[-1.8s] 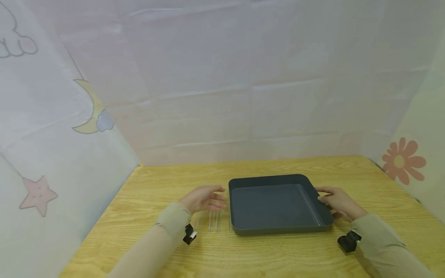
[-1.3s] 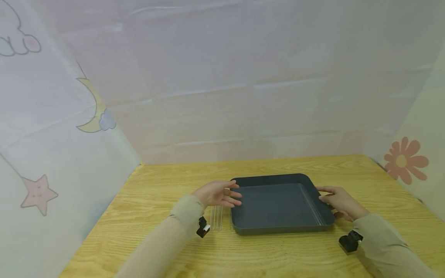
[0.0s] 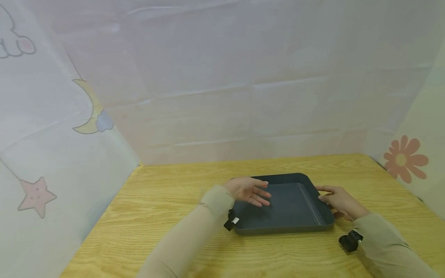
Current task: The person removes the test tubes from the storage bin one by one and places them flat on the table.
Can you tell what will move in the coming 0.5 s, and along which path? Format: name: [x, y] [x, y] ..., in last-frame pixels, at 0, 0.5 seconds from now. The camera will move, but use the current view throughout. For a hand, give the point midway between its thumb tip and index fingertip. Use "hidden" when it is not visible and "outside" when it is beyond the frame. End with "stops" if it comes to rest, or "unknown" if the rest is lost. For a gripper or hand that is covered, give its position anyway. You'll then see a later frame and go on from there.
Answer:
left hand: [273, 185] [284, 186]

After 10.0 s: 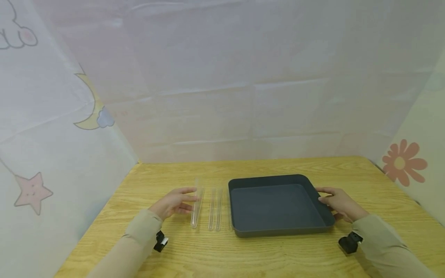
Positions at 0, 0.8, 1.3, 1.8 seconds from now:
clear test tube: [197, 202] [189, 204] [188, 206] [186, 207]
left hand: [200, 194] [194, 197] [193, 200] [192, 201]

